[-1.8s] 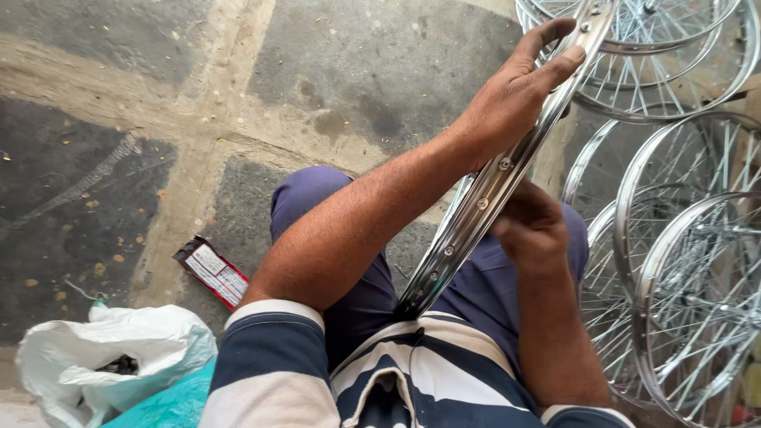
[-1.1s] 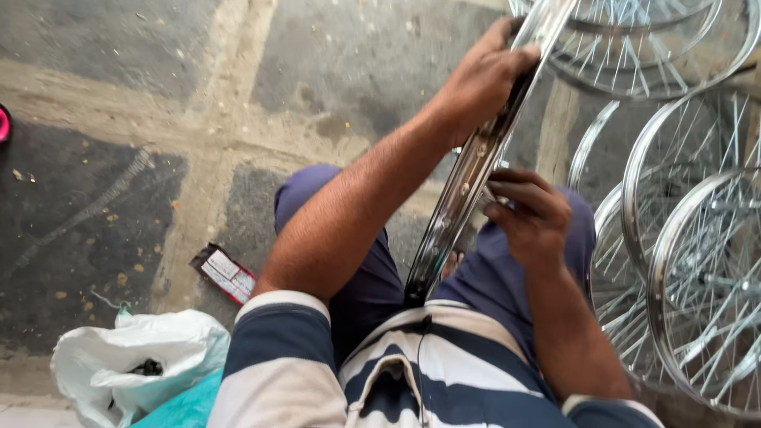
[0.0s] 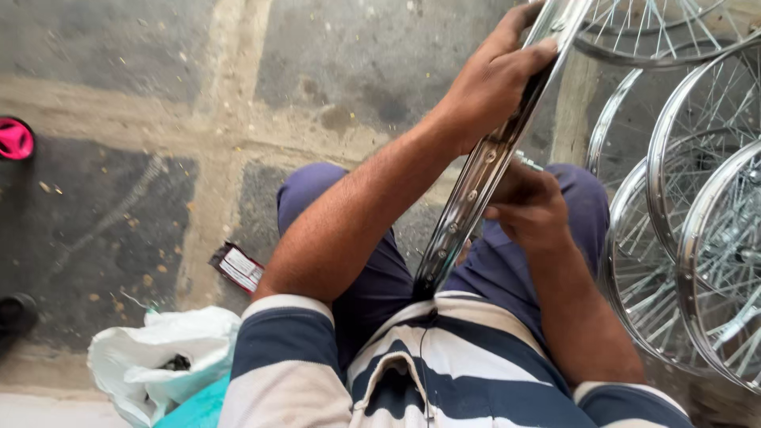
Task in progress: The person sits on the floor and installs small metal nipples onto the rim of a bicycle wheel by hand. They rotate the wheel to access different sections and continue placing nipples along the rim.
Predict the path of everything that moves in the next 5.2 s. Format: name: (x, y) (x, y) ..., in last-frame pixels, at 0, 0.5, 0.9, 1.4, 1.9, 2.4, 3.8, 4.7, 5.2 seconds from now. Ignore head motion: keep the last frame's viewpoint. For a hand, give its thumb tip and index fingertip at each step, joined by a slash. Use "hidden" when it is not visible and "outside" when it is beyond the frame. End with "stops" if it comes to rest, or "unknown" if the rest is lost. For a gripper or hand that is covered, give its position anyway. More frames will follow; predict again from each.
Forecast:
left hand: (549, 41)/outside (549, 42)/outside (549, 42)/(543, 36) (542, 15)/outside (538, 27)/outside (541, 36)/(540, 0) (550, 39)/(549, 4) (549, 25)/outside (529, 36)/outside
right hand: (484, 208)/(487, 174) (490, 202)/(484, 175) (478, 208)/(472, 173) (476, 197)/(465, 181) (493, 188)/(500, 169) (475, 200)/(483, 168) (491, 206)/(498, 166) (493, 195)/(484, 175) (490, 194)/(493, 176)

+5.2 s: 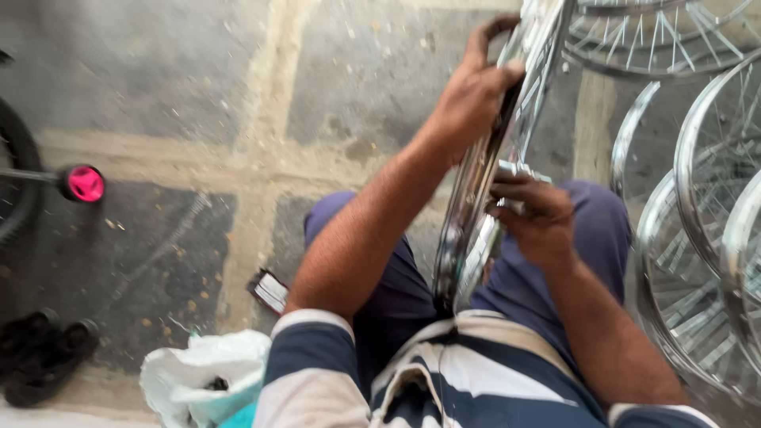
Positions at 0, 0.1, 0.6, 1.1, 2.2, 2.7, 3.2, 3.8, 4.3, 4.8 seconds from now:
small round metal spoke wrench: hidden hidden hidden hidden hidden hidden hidden hidden (487, 211) (485, 195)
left hand: (516, 68)/(513, 24) (520, 77)/(518, 33) (524, 78)/(521, 33) (530, 75)/(525, 26) (532, 73)/(513, 22) (539, 72)/(531, 21) (537, 80)/(530, 32) (542, 76)/(536, 23) (513, 42)/(515, 19) (498, 60)/(504, 42)
right hand: (497, 212)/(498, 195) (496, 208)/(492, 190) (485, 223)/(485, 190) (496, 223)/(493, 189) (488, 220)/(496, 180) (494, 226)/(489, 201) (512, 204)/(490, 191) (504, 223)/(500, 191) (491, 213)/(483, 198) (484, 201)/(475, 190)

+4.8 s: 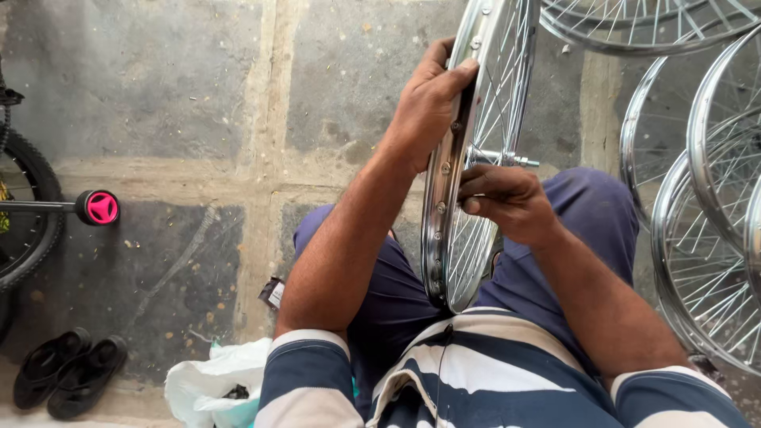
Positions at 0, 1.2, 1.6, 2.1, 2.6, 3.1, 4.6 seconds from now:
chrome spoked bicycle wheel: (476, 156) (484, 153) (492, 163) (498, 165) (480, 157) (477, 174) (487, 161)
small round metal spoke wrench: (468, 199) (478, 206) (474, 213) (472, 215) (481, 207) hidden (441, 204)
left hand: (468, 63)/(476, 44) (487, 70)/(492, 49) (483, 82)/(491, 68) (485, 85)/(494, 71) (492, 72)/(495, 50) (508, 62)/(502, 31) (451, 58)/(467, 65)
right hand: (468, 204)/(458, 194) (459, 229)/(454, 206) (456, 233)/(451, 204) (464, 236)/(457, 215) (472, 229)/(466, 199) (479, 224)/(474, 187) (434, 219)/(427, 182)

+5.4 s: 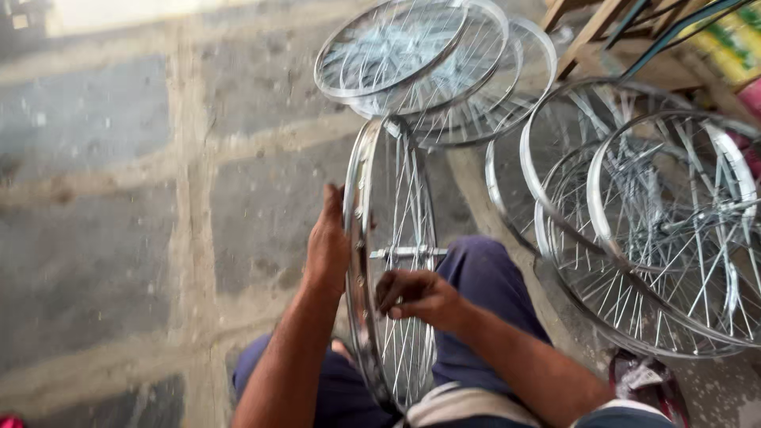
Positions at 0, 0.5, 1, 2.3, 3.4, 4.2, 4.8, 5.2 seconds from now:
chrome spoked bicycle wheel: (395, 254) (389, 258) (389, 264) (380, 254) (389, 261) (389, 261) (376, 260) (376, 259)
small round metal spoke wrench: (392, 300) hidden hidden hidden (375, 309) (378, 305) hidden hidden
left hand: (329, 186)/(357, 186) (349, 178)/(378, 166) (354, 182)/(381, 160) (341, 168)/(354, 150) (344, 208)/(351, 190) (348, 207)/(354, 188) (364, 187)/(364, 165) (365, 186)/(365, 165)
right hand: (387, 313)/(379, 294) (411, 292)/(397, 272) (404, 307)/(390, 275) (395, 310)/(386, 286) (364, 322)/(357, 301) (377, 324)/(372, 305) (389, 313)/(372, 278) (394, 305)/(376, 272)

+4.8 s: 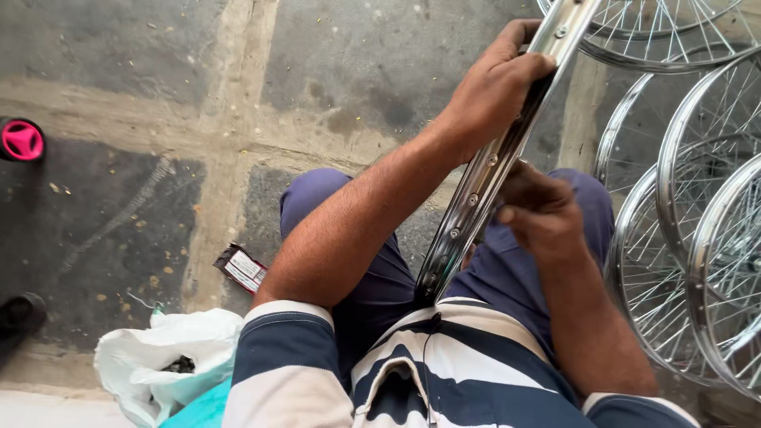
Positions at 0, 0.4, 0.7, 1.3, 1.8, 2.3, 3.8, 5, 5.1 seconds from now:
left hand: (544, 56)/(549, 27) (549, 56)/(552, 28) (551, 57)/(553, 27) (554, 53)/(556, 27) (537, 35)/(541, 19) (536, 46)/(530, 63) (535, 23)/(551, 1) (534, 32)/(559, 10) (524, 36)/(546, 8)
right hand: (485, 220)/(482, 174) (492, 214)/(488, 170) (493, 210)/(498, 178) (476, 216)/(485, 176) (484, 220)/(488, 207) (484, 206)/(479, 183) (486, 213)/(485, 182) (464, 224)/(462, 203) (483, 237)/(461, 205)

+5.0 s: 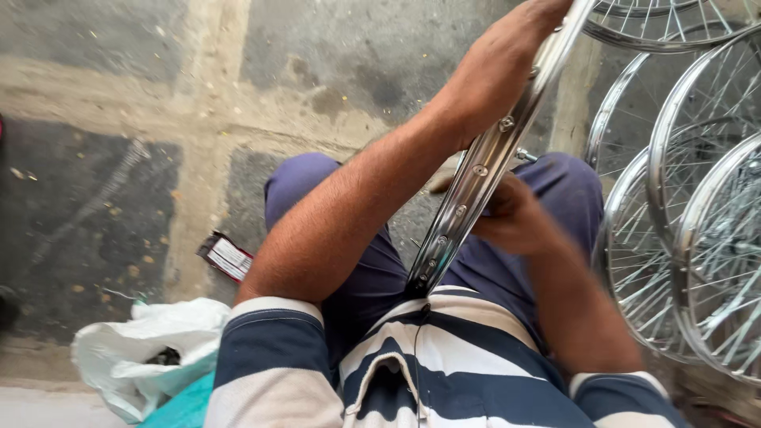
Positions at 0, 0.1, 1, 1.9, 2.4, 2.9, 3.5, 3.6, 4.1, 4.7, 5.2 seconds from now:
chrome spoked bicycle wheel: (497, 144) (494, 140) (523, 140) (510, 148) (513, 154) (532, 141) (528, 134) (538, 130) (537, 136) (523, 144) (525, 139)
left hand: (540, 12)/outside (528, 16)/outside (530, 27)/(518, 60) (523, 59)/outside (501, 60)/(491, 12) (491, 65)/(481, 15) (509, 74)/(495, 19) (516, 71)/(497, 20) (500, 79)/(499, 30) (496, 27)/outside (470, 0)/(504, 18)
right hand: (464, 216)/(462, 194) (483, 229)/(461, 196) (479, 173)/(474, 157) (469, 166)/(461, 152) (444, 199)/(447, 179) (441, 195)/(440, 160) (443, 198)/(446, 162) (453, 197)/(450, 163) (451, 210)/(450, 164) (467, 204)/(464, 187) (466, 187)/(456, 177)

